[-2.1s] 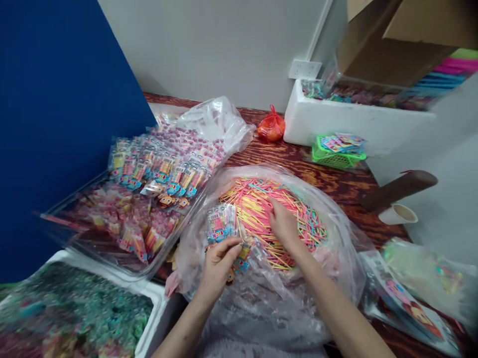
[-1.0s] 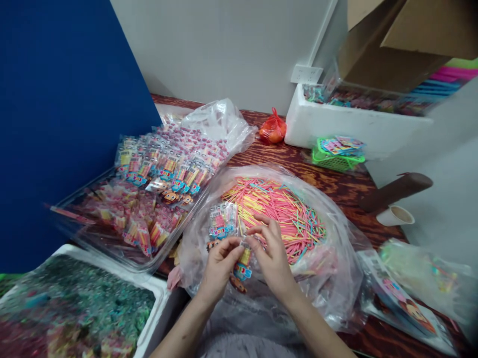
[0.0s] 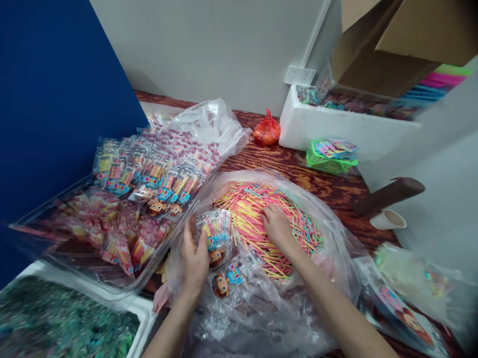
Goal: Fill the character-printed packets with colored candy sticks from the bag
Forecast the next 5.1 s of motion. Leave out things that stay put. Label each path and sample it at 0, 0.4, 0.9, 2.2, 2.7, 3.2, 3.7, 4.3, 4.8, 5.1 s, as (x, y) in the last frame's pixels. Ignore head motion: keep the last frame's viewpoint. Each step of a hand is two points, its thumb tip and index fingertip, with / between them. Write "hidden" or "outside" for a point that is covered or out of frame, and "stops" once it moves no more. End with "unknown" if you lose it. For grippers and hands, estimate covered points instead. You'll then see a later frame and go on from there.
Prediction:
character-printed candy packet: (234, 274) (234, 274) (234, 274) hidden hidden (240, 279) (233, 271) (227, 271) (250, 283) (246, 286)
small bunch of yellow and pink candy sticks: hidden hidden hidden hidden (260, 261) (267, 264) (267, 266) (269, 270) (276, 231) (271, 241)
left hand: (204, 231)/(192, 217) (211, 242)/(206, 228) (213, 245)/(214, 233) (257, 273)/(259, 245) (244, 267)/(242, 251) (239, 261)/(242, 259) (230, 246)/(227, 251) (228, 248)/(229, 251) (250, 261)/(251, 268) (248, 261)/(247, 270)
right hand: (262, 214)/(259, 215) (246, 208)/(244, 207) (258, 204)/(255, 204) (247, 262)/(240, 259) (254, 261)/(249, 263) (260, 264)/(253, 265) (261, 267)/(254, 267) (263, 270)/(254, 269) (282, 220)/(275, 221) (277, 229)/(269, 232)

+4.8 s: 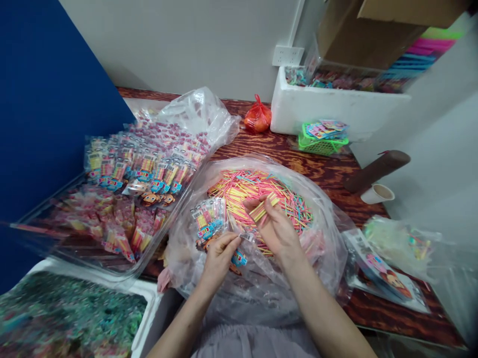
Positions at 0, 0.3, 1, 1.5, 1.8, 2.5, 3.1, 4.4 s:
character-printed candy packet: (240, 257) (237, 259) (238, 259) (224, 257) (215, 259) (219, 228) stops
small bunch of yellow and pink candy sticks: (263, 209) (258, 218) (258, 227) (231, 246) (220, 253) hidden hidden hidden
left hand: (241, 239)/(244, 246) (240, 240)/(241, 248) (240, 242)/(243, 242) (227, 240)/(231, 234) (219, 244)/(220, 235) (202, 225)/(184, 212) (215, 233)/(213, 219) (224, 239)/(228, 231)
right hand: (267, 198)/(262, 201) (263, 207)/(256, 211) (254, 222)/(247, 223) (240, 235)/(233, 231) (223, 241)/(214, 241) (275, 231)/(270, 227) (278, 220)/(275, 225) (269, 242)/(265, 244)

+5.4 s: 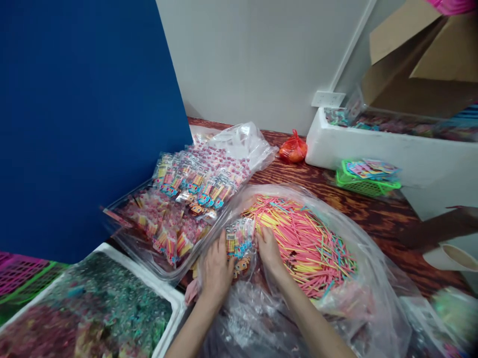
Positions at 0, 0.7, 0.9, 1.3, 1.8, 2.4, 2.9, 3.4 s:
small bunch of yellow and pink candy sticks: (259, 231) (255, 228) (253, 234) (266, 238) hidden hidden hidden hidden
stack of filled candy packets: (240, 246) (240, 253) (241, 252) (249, 257) (246, 253) (247, 251) stops
left hand: (231, 256)/(224, 231) (240, 261)/(219, 232) (243, 265)/(233, 241) (248, 277)/(247, 254) (252, 275)/(251, 260) (247, 272)/(248, 256) (250, 270)/(248, 256) (249, 262)/(240, 242)
right hand: (256, 232)/(257, 237) (250, 231)/(248, 234) (249, 235)/(246, 239) (256, 239)/(255, 241) (245, 226)/(247, 229) (253, 226)/(248, 226) (248, 224)/(246, 229) (251, 233)/(252, 239)

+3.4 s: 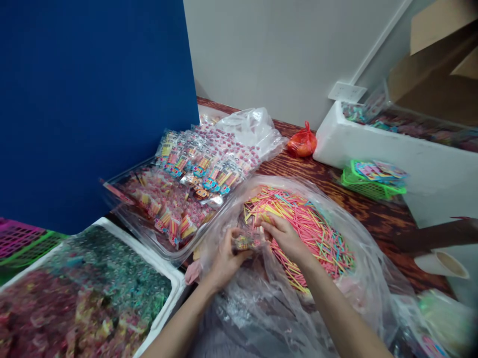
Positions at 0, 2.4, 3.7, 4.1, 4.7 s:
stack of filled candy packets: (249, 238) hidden (201, 168) stops
stack of empty character-printed packets: hidden outside hidden (391, 335) (364, 327)
right hand: (259, 223)/(258, 229) outside unknown

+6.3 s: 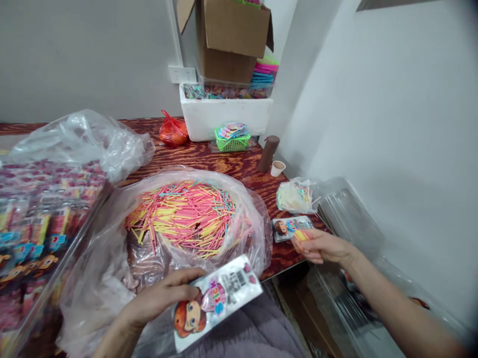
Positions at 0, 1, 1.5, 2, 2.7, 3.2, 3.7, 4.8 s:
small bunch of yellow and pink candy sticks: (301, 237) (305, 200) (287, 216) (320, 218) (341, 249) (275, 258) (218, 263) (218, 262)
stack of empty character-printed packets: (217, 301) (168, 305) (168, 305) (168, 305) (168, 305) (171, 300) (178, 295) (165, 302)
stack of empty character-printed packets: (291, 228) (291, 228) (295, 239) (296, 237) (305, 238) (291, 239) stops
right hand: (302, 246)/(303, 248) (298, 203)/(299, 206) (286, 219)/(286, 222) (315, 209)/(313, 216) (336, 241)/(332, 244) (271, 256)/(265, 245) (212, 266)/(211, 260) (212, 265)/(210, 264)

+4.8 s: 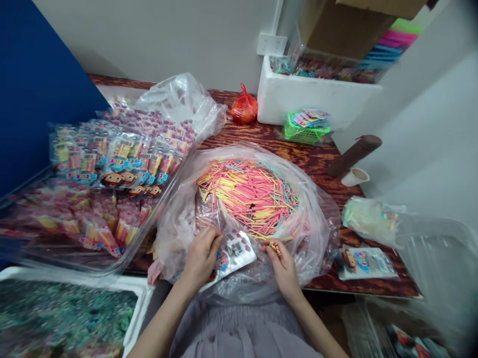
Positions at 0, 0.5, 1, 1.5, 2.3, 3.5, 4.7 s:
small bunch of yellow and pink candy sticks: (274, 247) (272, 246) (263, 224) (241, 206) (222, 231) (196, 196) (203, 201)
character-printed candy packet: hidden hidden (217, 256) (219, 254) (216, 255) (199, 209) (205, 211)
left hand: (222, 237)/(223, 243) (222, 238)/(225, 245) (216, 233)/(219, 233) (219, 233)/(221, 231) (217, 231)/(217, 229) (200, 197)/(196, 193) (228, 244)/(228, 242)
right hand: (268, 247)/(264, 245) (266, 248)/(264, 244) (262, 217)/(257, 218) (244, 193)/(243, 196) (233, 225)/(233, 208) (251, 203)/(247, 205) (251, 185)/(248, 190)

